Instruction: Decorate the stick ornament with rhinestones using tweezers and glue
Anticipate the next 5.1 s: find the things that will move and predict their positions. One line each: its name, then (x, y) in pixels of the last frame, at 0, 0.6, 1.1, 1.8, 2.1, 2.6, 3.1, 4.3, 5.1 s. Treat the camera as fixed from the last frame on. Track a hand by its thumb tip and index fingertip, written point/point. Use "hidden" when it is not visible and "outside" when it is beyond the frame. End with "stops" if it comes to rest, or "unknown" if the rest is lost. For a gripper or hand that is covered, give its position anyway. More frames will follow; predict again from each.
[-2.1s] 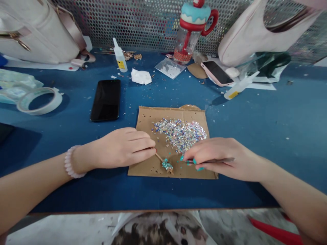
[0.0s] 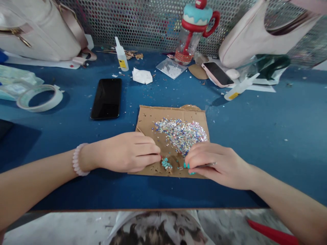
right hand: (191, 168)/(190, 172) (191, 170)/(189, 171) (192, 168)/(189, 171) (191, 167)/(189, 172) (188, 167)/(186, 172) stops

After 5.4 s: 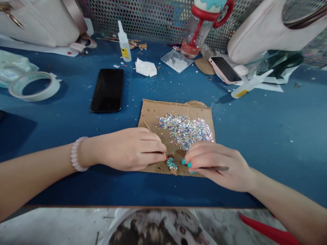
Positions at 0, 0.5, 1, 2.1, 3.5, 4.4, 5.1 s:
metal tweezers: (203, 167) (203, 167) (203, 167) (206, 165) (202, 158) (206, 158) (205, 158)
left hand: (153, 161)/(165, 159) (153, 161)/(165, 160) (154, 161)/(166, 159) (155, 158)/(164, 158) (153, 154)/(154, 156) (152, 156)/(155, 157) (152, 156)/(155, 158)
right hand: (195, 168)/(190, 172) (194, 169)/(190, 172) (194, 168)/(190, 171) (195, 165)/(192, 171) (197, 160)/(194, 163) (200, 160)/(197, 163) (200, 160)/(197, 164)

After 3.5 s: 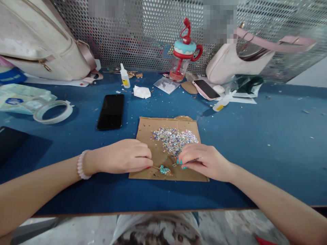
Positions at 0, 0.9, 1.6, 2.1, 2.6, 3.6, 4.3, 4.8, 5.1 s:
right hand: (184, 164)/(182, 168) (186, 163)/(184, 167) (186, 164)/(184, 167) (186, 166)/(186, 171) (183, 168)/(182, 173) stops

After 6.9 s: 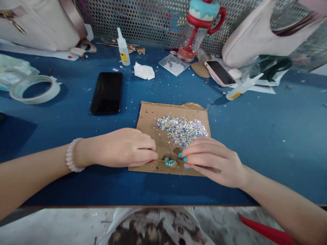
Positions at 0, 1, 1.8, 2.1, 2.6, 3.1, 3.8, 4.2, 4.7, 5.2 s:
metal tweezers: (199, 165) (201, 167) (196, 154) (193, 150) (194, 153) (194, 152) (194, 150) (195, 151) stops
right hand: (187, 162)/(185, 164) (190, 166)/(190, 167) (186, 154)/(187, 155) (184, 151)/(184, 153) (185, 152)/(184, 155) (185, 151)/(184, 154) (186, 150)/(185, 154) (186, 151)/(186, 155) stops

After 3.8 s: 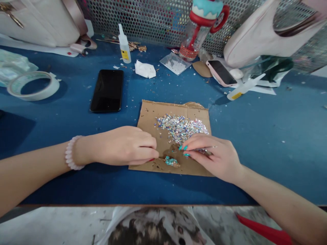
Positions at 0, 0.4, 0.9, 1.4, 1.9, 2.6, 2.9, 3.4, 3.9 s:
metal tweezers: (195, 149) (196, 150) (196, 151) (196, 152) (203, 159) (200, 159) stops
right hand: (187, 149)/(186, 153) (187, 150)/(187, 154) (187, 151)/(186, 155) (189, 152)/(187, 156) (194, 160)/(193, 165) (190, 160)/(190, 165) stops

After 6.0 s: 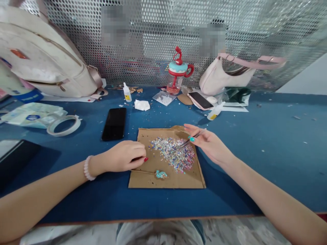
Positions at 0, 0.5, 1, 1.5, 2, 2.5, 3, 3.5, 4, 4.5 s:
metal tweezers: (190, 140) (190, 142) (187, 146) (189, 147) (188, 147) (193, 151) (191, 153) (191, 151) (193, 148) (191, 147)
left hand: (145, 158)/(140, 161) (144, 158)/(137, 162) (143, 160)/(135, 164) (145, 160)/(136, 164) (144, 171)/(133, 170) (145, 176)/(133, 174) stops
right hand: (190, 139)/(192, 138) (188, 143)/(189, 143) (185, 148)/(188, 147) (184, 150)/(186, 150) (184, 150)/(186, 150) (187, 157)/(188, 157) (186, 157)/(187, 160) (187, 153)/(187, 156) (187, 151)/(187, 153) (187, 148)/(187, 150)

